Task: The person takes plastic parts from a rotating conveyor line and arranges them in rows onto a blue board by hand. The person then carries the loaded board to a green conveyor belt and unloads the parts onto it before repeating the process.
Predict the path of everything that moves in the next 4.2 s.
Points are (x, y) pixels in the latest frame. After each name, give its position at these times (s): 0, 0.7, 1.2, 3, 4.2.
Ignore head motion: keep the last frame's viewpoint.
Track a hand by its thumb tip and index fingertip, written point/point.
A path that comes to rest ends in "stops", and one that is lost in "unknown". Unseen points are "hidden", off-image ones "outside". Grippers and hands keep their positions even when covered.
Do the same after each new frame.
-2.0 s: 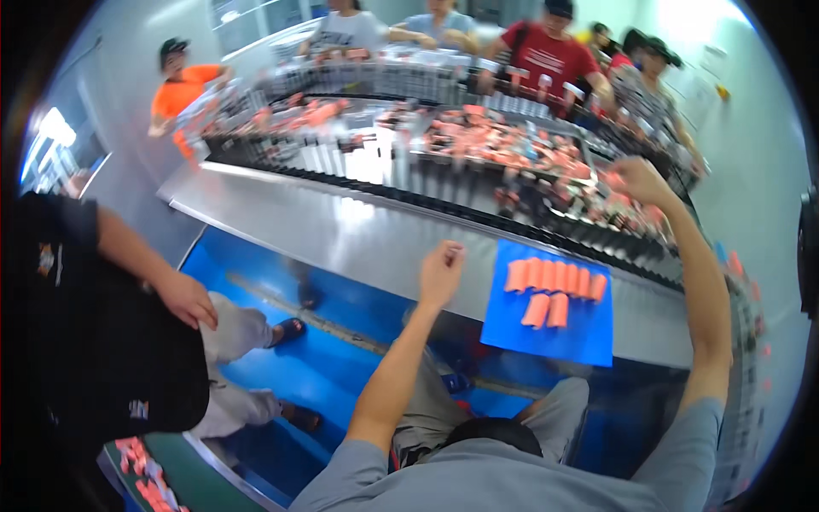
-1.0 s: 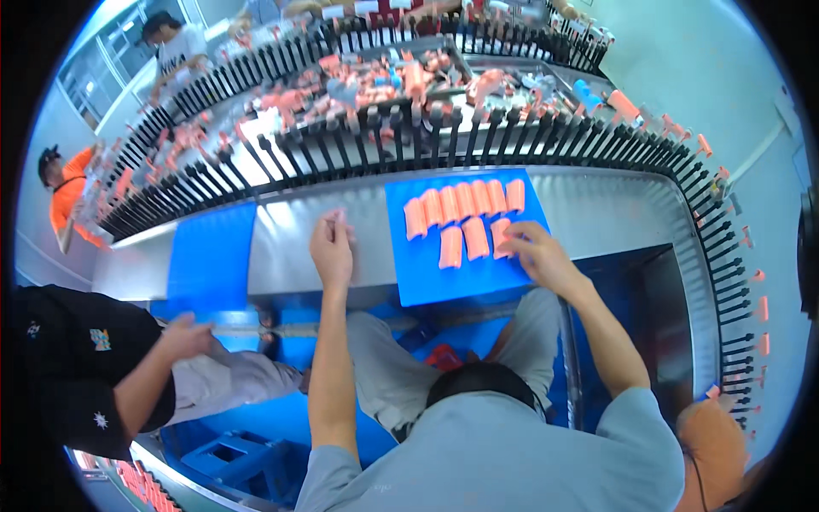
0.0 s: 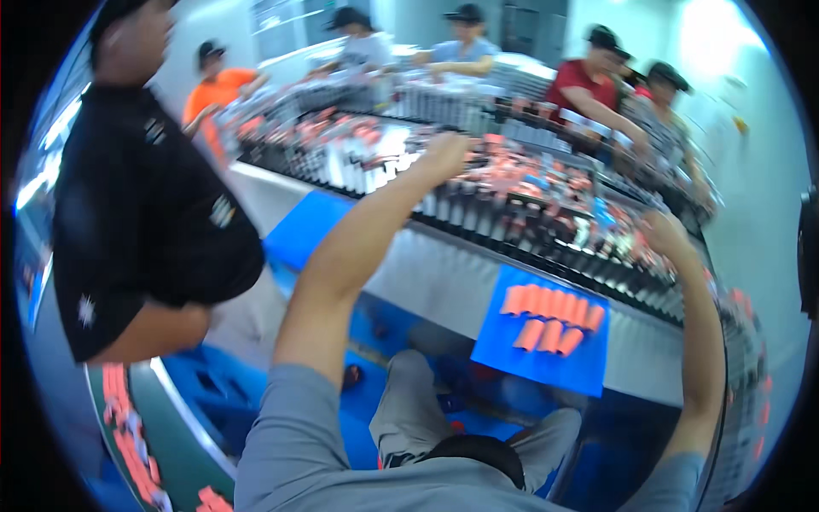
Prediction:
orange curved plastic shell: (571, 340) (571, 340) (571, 340) (569, 310) (561, 311)
orange curved plastic shell: (471, 151) (432, 234) (516, 317) (534, 294) (531, 296)
orange curved plastic shell: hidden hidden (585, 335) (575, 317) (573, 316)
left hand: (471, 157)/(473, 148) (438, 234)/(425, 215) (526, 323)/(514, 313) (542, 326)/(546, 270) (493, 268)/(495, 267)
right hand: (640, 228)/(646, 221) (582, 195)/(599, 192) (594, 343)/(591, 330) (561, 327)/(581, 287) (593, 192)/(604, 188)

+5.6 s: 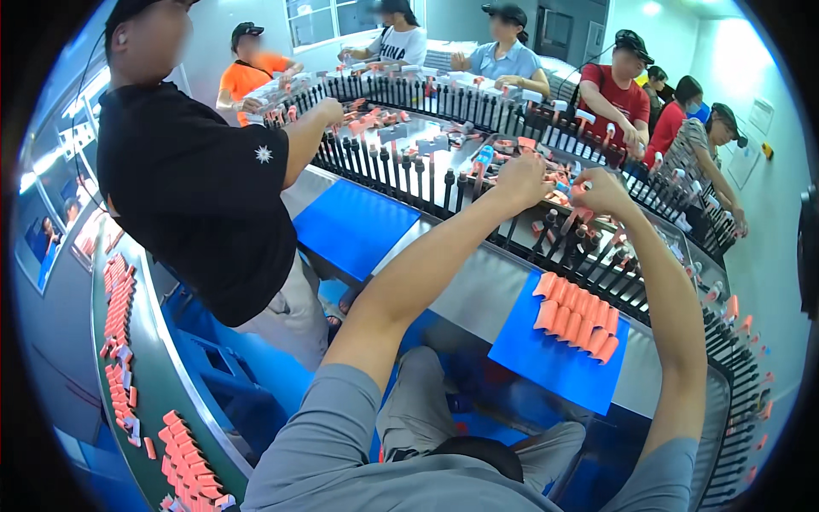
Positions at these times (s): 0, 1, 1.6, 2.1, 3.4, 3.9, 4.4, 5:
orange curved plastic shell: (527, 146) (511, 276) (545, 292) stops
orange curved plastic shell: (580, 192) (620, 336) stops
orange curved plastic shell: hidden hidden hidden (632, 213) (578, 346) stops
orange curved plastic shell: hidden hidden hidden hidden hidden (673, 241) (637, 220) (616, 263)
orange curved plastic shell: hidden hidden hidden hidden hidden hidden (597, 192) (536, 138)
left hand: (552, 189)/(542, 177) (517, 281)/(510, 264) (543, 288)/(537, 270) (521, 279)/(522, 273) (619, 220)/(622, 198) (646, 228)/(658, 220) (600, 204)/(602, 189) (539, 176)/(540, 164)
right hand: (576, 202)/(578, 189) (617, 354)/(616, 339) (642, 326)/(645, 308) (630, 221)/(625, 202) (608, 329)/(605, 311) (674, 241)/(670, 223) (631, 220)/(639, 216) (610, 266)/(611, 255)

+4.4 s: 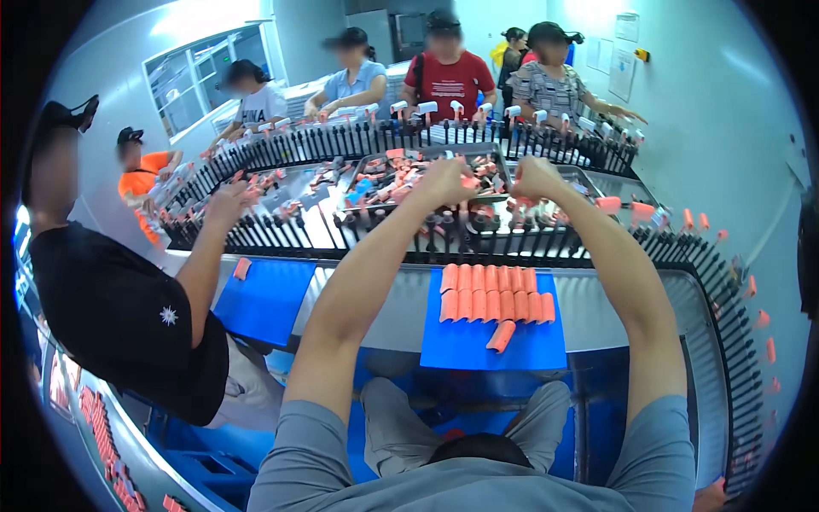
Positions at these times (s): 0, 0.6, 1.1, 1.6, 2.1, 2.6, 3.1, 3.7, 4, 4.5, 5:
orange curved plastic shell: (518, 189) (506, 244) (529, 341) stops
orange curved plastic shell: (467, 182) (390, 158) (316, 187) (296, 200) (253, 178) (479, 335) (509, 337) stops
left hand: (470, 194)/(469, 177) (401, 195)/(400, 182) (338, 178)/(333, 177) (301, 196)/(295, 198) (279, 182)/(261, 170) (497, 335)/(489, 315) (516, 365)/(514, 343) outside (444, 224)/(435, 195) (398, 206)/(391, 198) (385, 258)/(377, 241)
right hand: (510, 194)/(519, 185) (496, 251)/(495, 239) (542, 351)/(532, 343) (591, 313)/(592, 303) (593, 316)/(595, 307) (585, 300)/(587, 292) (583, 292)/(583, 288) (585, 299)/(584, 295) (544, 225)/(540, 202) (489, 211)/(485, 196) (482, 276)/(480, 249)

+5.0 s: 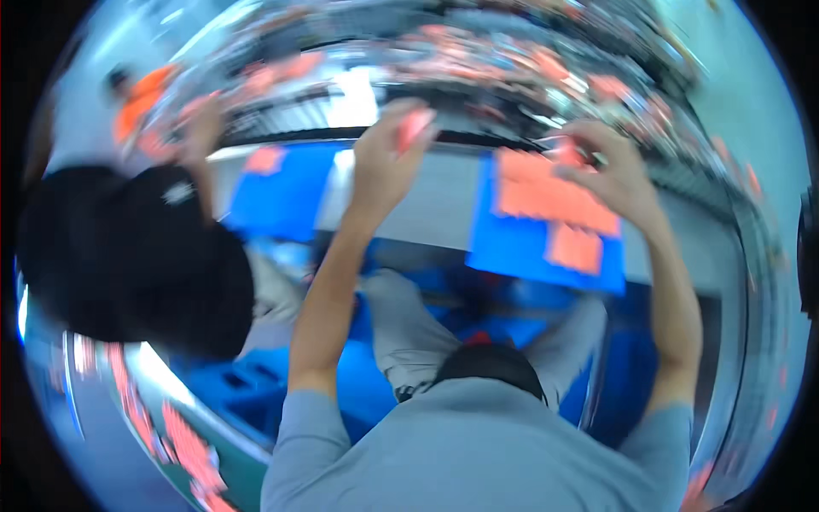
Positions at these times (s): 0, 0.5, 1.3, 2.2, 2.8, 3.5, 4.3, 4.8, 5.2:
orange curved plastic shell: (412, 128) (466, 173) (531, 235) stops
orange curved plastic shell: (571, 154) (571, 192) (567, 244) stops
orange curved plastic shell: hidden hidden hidden (344, 78) (251, 68) (564, 234) hidden hidden hidden
orange curved plastic shell: hidden hidden hidden (538, 81) (566, 237) (643, 252) hidden hidden hidden
orange curved plastic shell: hidden hidden hidden hidden hidden hidden hidden (520, 107) (418, 81)
left hand: (440, 126)/(429, 104) (558, 288)/(552, 282) (536, 98)/(528, 65) (342, 102)/(335, 89) (275, 76)/(262, 72) (566, 241)/(556, 233) (451, 226)/(448, 224) (446, 234)/(440, 233) (460, 225)/(454, 226)
right hand: (565, 164)/(563, 130) (567, 303)/(556, 282) (639, 150)/(642, 127) (537, 83)/(530, 67) (571, 235)/(571, 206) (641, 276)/(636, 263) (662, 117)/(655, 96) (530, 115)/(497, 77) (419, 81)/(405, 62)

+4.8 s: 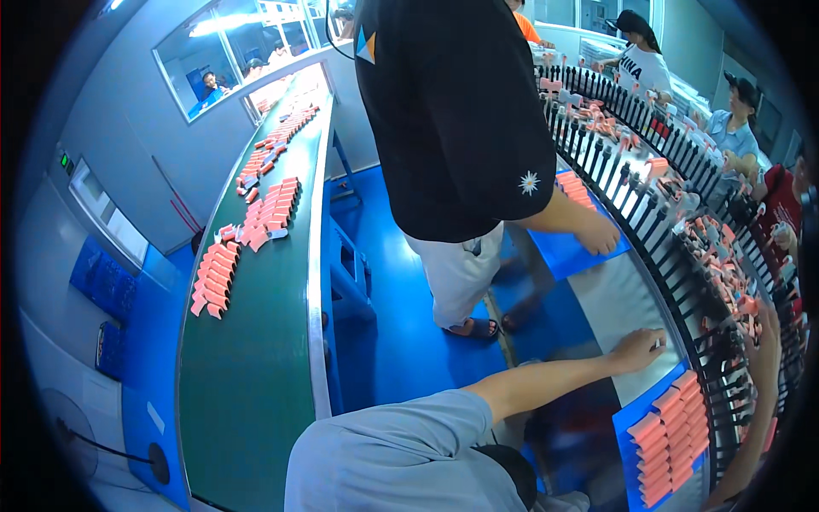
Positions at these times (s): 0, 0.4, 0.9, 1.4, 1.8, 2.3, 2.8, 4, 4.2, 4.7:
orange curved plastic shell: (754, 326) (736, 258) (700, 191) (688, 365) (683, 375) stops
orange curved plastic shell: hidden hidden hidden hidden hidden hidden (789, 349) (749, 242) (739, 222) (746, 379)
left hand: (662, 350)/(658, 346) (673, 354)/(669, 351) (634, 323)/(634, 324) (659, 338)/(656, 336) (664, 381)/(669, 369) (680, 381)/(686, 365) (697, 377)/(700, 370) (659, 292)/(658, 290) (678, 316)/(679, 312) (647, 374)/(648, 364)
right hand: (755, 335)/(763, 300) (740, 262)/(743, 244) (706, 182)/(710, 190) (689, 364)/(693, 358) (710, 402)/(715, 390) unknown

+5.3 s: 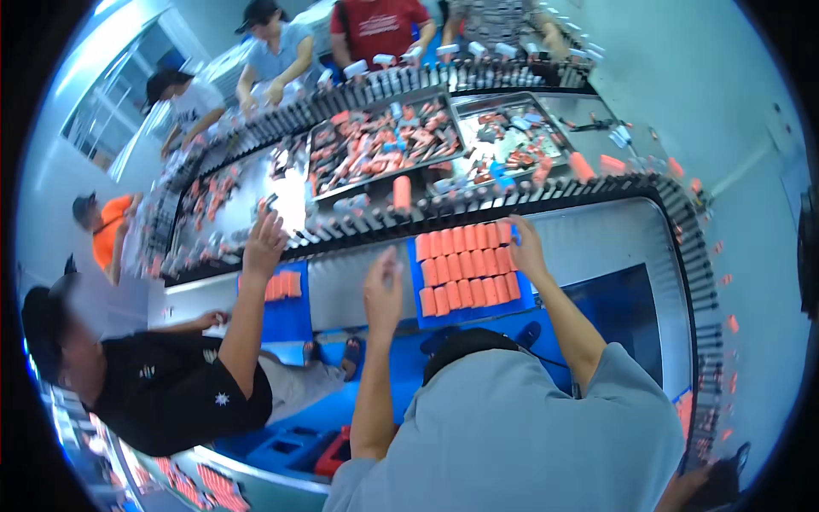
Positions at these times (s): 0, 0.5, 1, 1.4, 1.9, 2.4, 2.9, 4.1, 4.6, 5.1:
blue plastic board: (470, 274) (470, 274) (470, 274) (470, 274) (470, 274) (470, 274) (473, 275) (402, 333) outside (384, 478)
orange curved plastic shell: (479, 264) (479, 264) (479, 264) (479, 264) (479, 264) (479, 264) (482, 264) (402, 330) outside hidden
orange curved plastic shell: (442, 270) (442, 270) (442, 270) (442, 270) (442, 270) (442, 270) (446, 272) (386, 362) outside hidden
orange curved plastic shell: (490, 262) (490, 262) (490, 262) (490, 262) (490, 262) (490, 262) (494, 263) (409, 320) outside hidden
orange curved plastic shell: (502, 260) (502, 260) (502, 260) (502, 260) (502, 260) (502, 260) (504, 260) (415, 309) outside hidden
orange curved plastic shell: (429, 273) (429, 273) (429, 273) (429, 273) (429, 273) (429, 273) (433, 276) (382, 370) outside hidden
orange curved plastic shell: (513, 259) (513, 259) (513, 259) (513, 259) (513, 259) (513, 259) (514, 259) (421, 294) outside hidden
orange curved plastic shell: (490, 291) (490, 291) (490, 291) (490, 291) (490, 291) (490, 291) (494, 292) (432, 340) outside hidden
orange curved plastic shell: (502, 288) (502, 288) (502, 288) (502, 288) (502, 288) (502, 288) (506, 289) (438, 330) outside hidden
orange curved plastic shell: (477, 293) (477, 293) (477, 293) (477, 293) (477, 293) (477, 293) (481, 294) (426, 348) outside hidden
orange curved plastic shell: (453, 296) (453, 296) (453, 296) (453, 296) (453, 296) (453, 296) (457, 298) (414, 367) outside hidden
orange curved plastic shell: (466, 293) (466, 293) (466, 293) (466, 293) (466, 293) (466, 293) (470, 296) (419, 357) outside hidden
orange curved plastic shell: (442, 301) (442, 301) (442, 301) (442, 301) (442, 301) (442, 301) (445, 304) (412, 378) outside hidden
orange curved plastic shell: (513, 285) (513, 285) (513, 285) (513, 285) (513, 285) (513, 285) (516, 286) (444, 318) outside hidden
orange curved plastic shell: (427, 302) (427, 302) (427, 302) (427, 302) (427, 302) (427, 302) (431, 305) (405, 386) outside hidden
orange curved plastic shell: (514, 233) (533, 225) (533, 225) (533, 225) hidden hidden hidden hidden hidden hidden
orange curved plastic shell: hidden (531, 163) (516, 201) (503, 232) (515, 258) (524, 278) (523, 285) (451, 303) outside hidden
left hand: (402, 267)/(393, 252) (367, 209)/(353, 197) (409, 380)/(405, 376) (404, 375)/(400, 369) (398, 369)/(396, 363) (401, 343)/(397, 337) (416, 312)/(410, 307) (408, 393)/(404, 391) outside outside
right hand: (514, 240)/(506, 221) (533, 167)/(530, 154) (487, 190)/(481, 177) (499, 236)/(505, 221) (510, 227)/(519, 223) (528, 277)/(530, 267) (531, 283)/(534, 279) (452, 302)/(443, 294) (376, 503)/(372, 507) (398, 428)/(391, 423)

